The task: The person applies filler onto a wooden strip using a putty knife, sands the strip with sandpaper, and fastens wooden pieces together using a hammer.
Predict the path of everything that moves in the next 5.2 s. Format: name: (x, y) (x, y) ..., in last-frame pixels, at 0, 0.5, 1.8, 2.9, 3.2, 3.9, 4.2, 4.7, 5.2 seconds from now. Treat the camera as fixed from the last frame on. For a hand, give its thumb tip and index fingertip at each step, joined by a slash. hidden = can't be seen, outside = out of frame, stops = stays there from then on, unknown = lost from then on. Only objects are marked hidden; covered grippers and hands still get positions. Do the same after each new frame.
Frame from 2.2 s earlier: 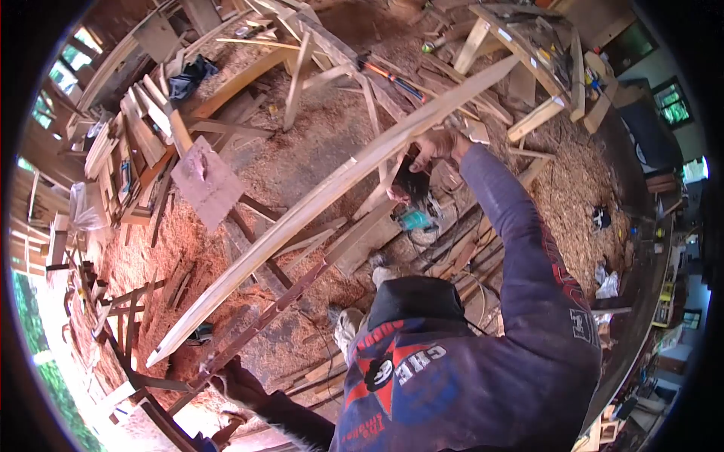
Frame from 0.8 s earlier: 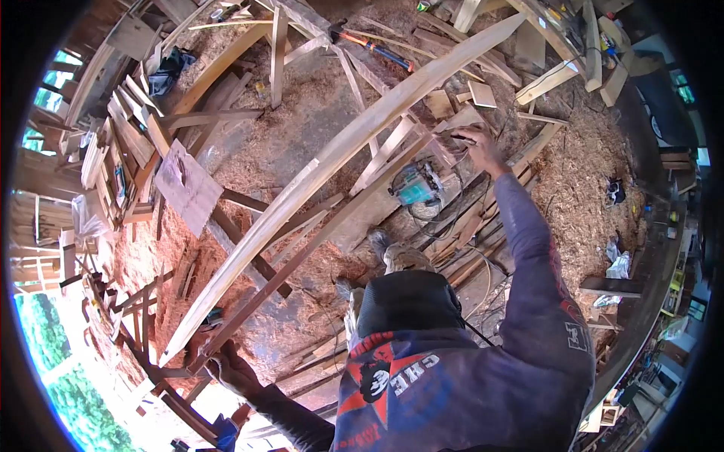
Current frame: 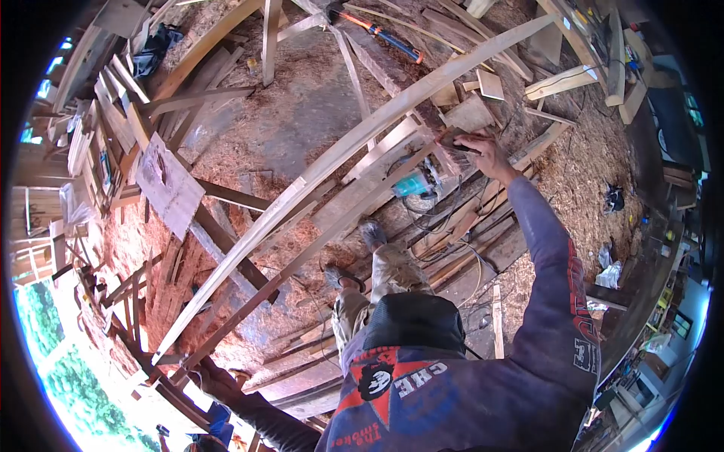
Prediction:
reddish-brown wooden strip: (308, 252) (307, 264) (301, 277) (296, 294) (296, 302) (289, 317) (285, 319) (279, 327) (267, 341)
dark flat putty scraper: (452, 141) (456, 158) (454, 173) (442, 190) (433, 190) (422, 203) (416, 207) (411, 219) (393, 242)
left hand: (194, 367)/(185, 357) (198, 371)/(189, 359) (193, 386)/(183, 372) (206, 390)/(194, 378) (210, 394)/(196, 382) (210, 396)/(199, 383) (210, 395)/(199, 381) (210, 390)/(195, 377) (210, 389)/(196, 375)
right hand: (477, 153)/(457, 141) (477, 170)/(461, 156) (471, 187)/(455, 171) (462, 208)/(444, 193) (454, 203)/(435, 189) (447, 224)/(428, 208) (434, 229)/(417, 212) (432, 240)/(416, 224) (415, 259)/(400, 247)

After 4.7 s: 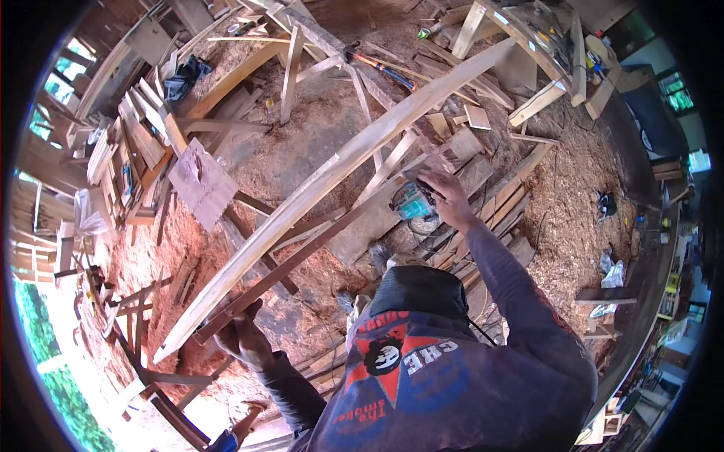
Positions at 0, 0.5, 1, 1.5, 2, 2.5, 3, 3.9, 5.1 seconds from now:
reddish-brown wooden strip: (320, 241) (309, 249) (304, 257) (309, 256) (315, 255) (316, 264) (343, 233) (350, 224) (350, 229)
dark flat putty scraper: (419, 176) (407, 197) (406, 193) (407, 194) (393, 230) (395, 209) (444, 207) (461, 140) (461, 138)
left hand: (236, 312)/(223, 297) (236, 310)/(225, 296) (239, 311)/(229, 297) (241, 311)/(232, 298) (244, 311)/(234, 298) (253, 316)/(242, 303) (242, 310)/(236, 297) (223, 318)/(216, 309) (216, 307)/(210, 302)
right hand: (437, 194)/(422, 177) (425, 212)/(413, 199) (420, 213)/(405, 196) (420, 213)/(412, 196) (412, 239)/(398, 222) (409, 233)/(398, 212) (461, 217)/(458, 201) (468, 143)/(462, 142) (468, 142)/(463, 142)

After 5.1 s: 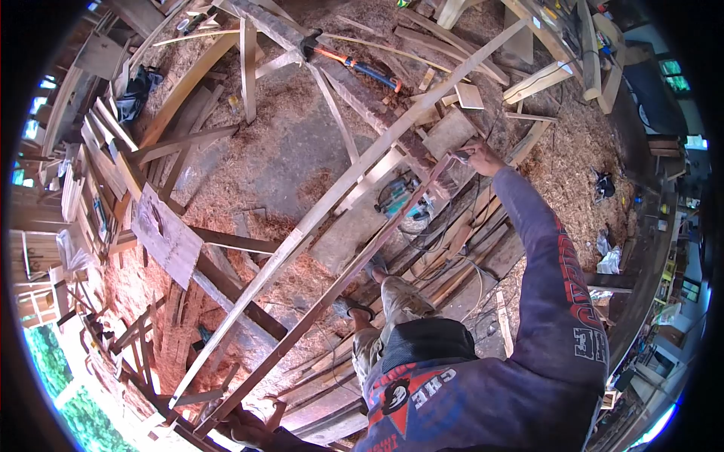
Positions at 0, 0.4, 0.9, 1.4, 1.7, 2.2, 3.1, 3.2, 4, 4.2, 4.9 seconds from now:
reddish-brown wooden strip: (329, 296) (328, 294) (325, 298) (311, 323) (304, 349) (289, 407) (289, 435) (289, 435) (296, 451) outside outside
dark flat putty scraper: (459, 156) (469, 155) (456, 166) (446, 186) (436, 203) (418, 252) (378, 346) (374, 355) (338, 437) outside outside
left hand: (217, 412)/(209, 403) (216, 412)/(208, 402) (218, 417)/(209, 405) (222, 422)/(210, 415) (240, 426)/(222, 423) (261, 436)/(250, 430) (278, 441)/(267, 438) (278, 439)/(268, 437) (288, 448)/(282, 451) (288, 451)/outside (293, 451)/outside
right hand: (468, 162)/(461, 161) (479, 161)/(467, 151) (468, 170)/(459, 170) (457, 192)/(443, 178) (451, 210)/(437, 195) (433, 258)/(417, 248) (385, 356)/(370, 340) (378, 363)/(366, 346) (351, 444)/(330, 432) outside outside

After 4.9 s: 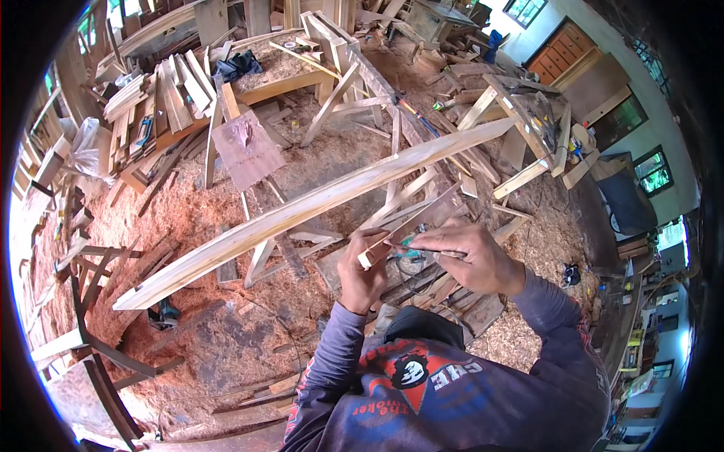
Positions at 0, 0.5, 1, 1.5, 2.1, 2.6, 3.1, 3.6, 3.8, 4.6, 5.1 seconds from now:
reddish-brown wooden strip: (407, 226) (407, 219) (406, 193) (387, 202) (386, 212) (379, 194) (393, 205) (390, 212) (392, 210) (385, 222) (383, 222)
dark flat putty scraper: (416, 247) (523, 182) (490, 191) (473, 185) stops
left hand: (384, 250)/(388, 237) (378, 245)/(373, 234) (333, 220)/(330, 211) (300, 216)/(292, 212) (303, 214)/(297, 213) (310, 215)/(303, 210) (305, 215)/(292, 212) (294, 216)/(282, 212) (301, 207)/(287, 207) (291, 223)/(280, 223) (292, 224)/(280, 224)
right hand: (443, 256)/(416, 242) (530, 200)/(520, 175) (496, 209)/(496, 201) (477, 197)/(474, 183) stops

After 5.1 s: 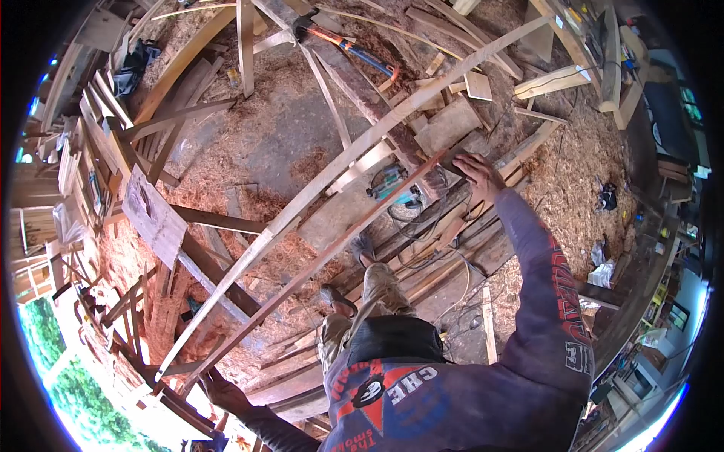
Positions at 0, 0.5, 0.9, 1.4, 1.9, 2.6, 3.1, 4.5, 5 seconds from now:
reddish-brown wooden strip: (313, 264) (310, 268) (307, 272) (306, 271) (297, 280) (295, 280) (290, 287) (275, 302) (271, 316)
dark flat putty scraper: (454, 162) (438, 177) (434, 178) (433, 179) (428, 187) (417, 203) (397, 216) (381, 263) (351, 266)
left hand: (202, 377)/(197, 365) (201, 376)/(197, 365) (202, 376)/(197, 366) (202, 375)/(196, 364) (203, 377)/(197, 369) (199, 380)/(193, 369) (201, 383)/(193, 374) (202, 387)/(191, 377) (204, 391)/(197, 382)
right hand: (472, 179)/(457, 163) (457, 195)/(439, 177) (451, 196)/(436, 179) (451, 199)/(434, 182) (446, 206)/(429, 190) (431, 223)/(416, 206) (413, 237)/(395, 219) (397, 276)/(380, 262) (370, 284)/(348, 270)

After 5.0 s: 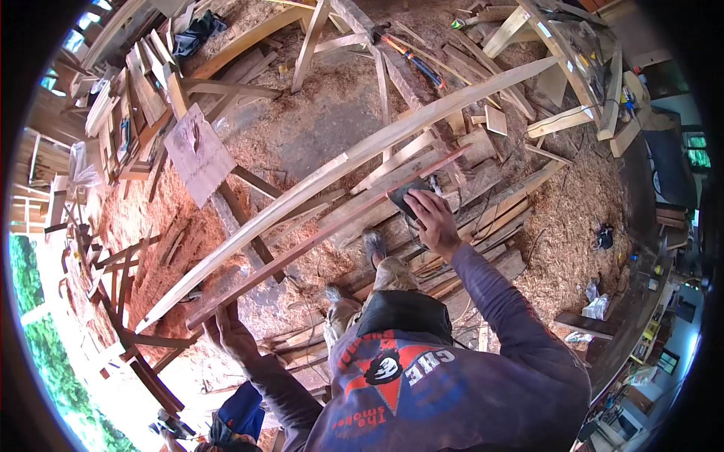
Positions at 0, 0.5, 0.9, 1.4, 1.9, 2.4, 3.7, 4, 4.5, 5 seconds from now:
reddish-brown wooden strip: (324, 234) (322, 234) (312, 242) (308, 251) (303, 265) (304, 274) (291, 298) (295, 299) (289, 306) (284, 318)
dark flat putty scraper: (408, 197) (410, 206) (392, 210) (389, 242) (377, 233) (375, 256) (331, 280) (333, 283) (321, 303) (317, 303)
left hand: (217, 310)/(211, 299) (218, 309)/(210, 298) (218, 311)/(209, 302) (223, 316)/(216, 309) (225, 325)/(217, 316) (232, 328)/(227, 323) (237, 336)/(227, 327) (241, 336)/(232, 328) (242, 338)/(231, 329) (251, 344)/(242, 336)
right hand: (420, 219)/(408, 197) (421, 227)/(408, 204) (405, 234)/(391, 211) (404, 258)/(388, 237) (392, 255)/(377, 234) (391, 273)/(377, 253) (354, 302)/(330, 287) (350, 305)/(330, 288) (345, 323)/(320, 310) (339, 324)/(313, 310)

